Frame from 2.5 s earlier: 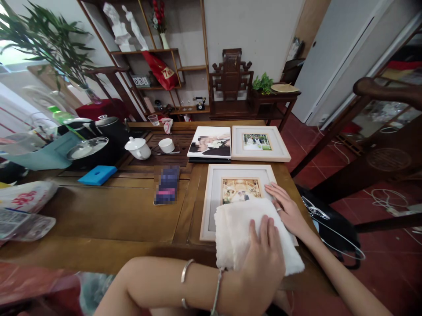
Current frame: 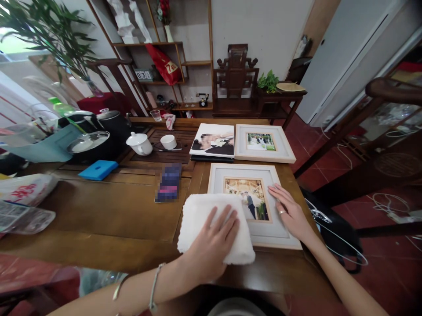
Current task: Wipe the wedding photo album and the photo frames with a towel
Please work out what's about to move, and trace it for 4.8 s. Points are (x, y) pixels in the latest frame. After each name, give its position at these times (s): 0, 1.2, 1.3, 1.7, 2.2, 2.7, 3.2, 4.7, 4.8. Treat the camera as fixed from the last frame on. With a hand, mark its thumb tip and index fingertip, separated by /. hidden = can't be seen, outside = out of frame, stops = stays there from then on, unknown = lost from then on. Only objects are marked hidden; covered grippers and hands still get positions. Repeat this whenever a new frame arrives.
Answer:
white folded towel: (216, 226) (227, 233) (226, 221) (222, 172) (223, 217) (229, 180) (227, 214) (256, 234) (249, 230)
left hand: (225, 252)/(238, 217) (236, 264)/(251, 226) (234, 247)/(250, 215) (231, 190)/(240, 171) (233, 242)/(247, 211) (239, 201)/(250, 181) (239, 230)/(250, 209) (279, 254)/(287, 239) (266, 245)/(277, 232)

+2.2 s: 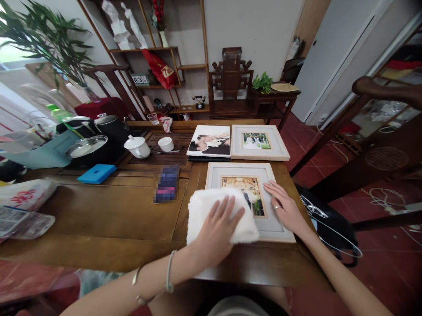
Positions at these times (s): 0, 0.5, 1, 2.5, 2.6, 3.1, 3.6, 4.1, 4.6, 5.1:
white folded towel: (220, 215) (225, 179) (224, 212) (252, 230) (246, 226) (210, 193) (247, 168) (209, 185) (211, 188) (210, 190)
left hand: (230, 239)/(243, 208) (236, 199)/(246, 179) (236, 227)/(246, 207) (274, 247)/(282, 233) (262, 240)/(272, 227) (210, 208)/(229, 193) (247, 179)/(263, 175) (215, 199)/(226, 182) (214, 207)/(225, 181) (214, 210)/(230, 188)

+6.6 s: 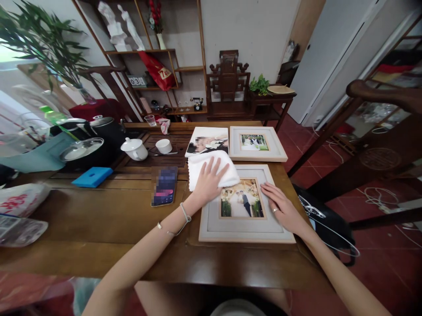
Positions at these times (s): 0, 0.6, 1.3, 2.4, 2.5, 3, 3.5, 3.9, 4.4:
white folded towel: (212, 170) (215, 213) (220, 207) (224, 231) (225, 231) (216, 170) (237, 230) (232, 187) (244, 167)
left hand: (218, 187)/(228, 167) (217, 244)/(237, 215) (241, 229)/(243, 207) (245, 262)/(249, 226) (245, 263)/(250, 227) (235, 180)/(235, 163) (264, 255)/(263, 226) (247, 205)/(254, 188) (259, 186)/(262, 173)

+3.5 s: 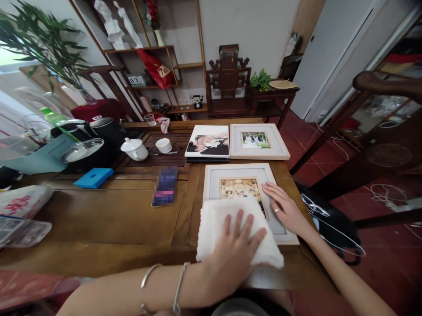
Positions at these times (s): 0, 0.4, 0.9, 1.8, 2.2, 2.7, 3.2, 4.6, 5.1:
white folded towel: (237, 231) (233, 186) (245, 166) (248, 219) (236, 187) (251, 225) (232, 172) (215, 220) (212, 174)
left hand: (265, 256)/(265, 226) (249, 204)/(256, 187) (261, 185)/(263, 172) (265, 231)/(267, 213) (252, 200)/(254, 184) (265, 237)/(272, 221) (242, 186)/(252, 171) (223, 240)/(233, 219) (215, 192)/(225, 172)

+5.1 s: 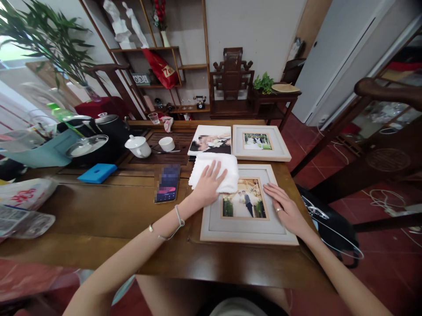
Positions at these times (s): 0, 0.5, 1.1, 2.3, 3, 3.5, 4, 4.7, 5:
white folded towel: (215, 173) (221, 206) (226, 220) (236, 214) (251, 236) (251, 220) (236, 183) (205, 171) (204, 173)
left hand: (217, 191)/(227, 172) (231, 231)/(237, 201) (245, 245)/(244, 213) (249, 232)/(255, 209) (268, 253)/(272, 227) (268, 229)/(274, 212) (236, 191)/(251, 178) (211, 174)/(221, 166) (207, 182)/(219, 170)

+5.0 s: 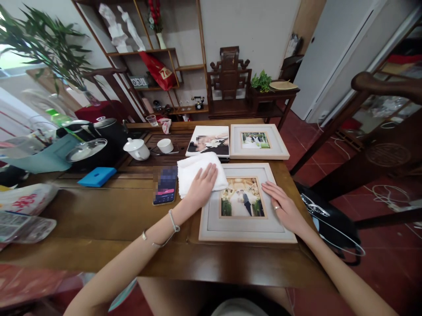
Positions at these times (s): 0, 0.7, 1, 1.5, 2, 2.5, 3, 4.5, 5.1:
white folded towel: (201, 174) (211, 195) (212, 173) (219, 225) (218, 178) (228, 208) (235, 203) (243, 169) (215, 174)
left hand: (204, 183)/(217, 170) (217, 214)/(230, 191) (220, 188)/(228, 170) (228, 248)/(241, 219) (228, 196)/(236, 177) (237, 227)/(250, 205) (248, 224)/(255, 202) (245, 180)/(259, 169) (218, 184)/(231, 173)

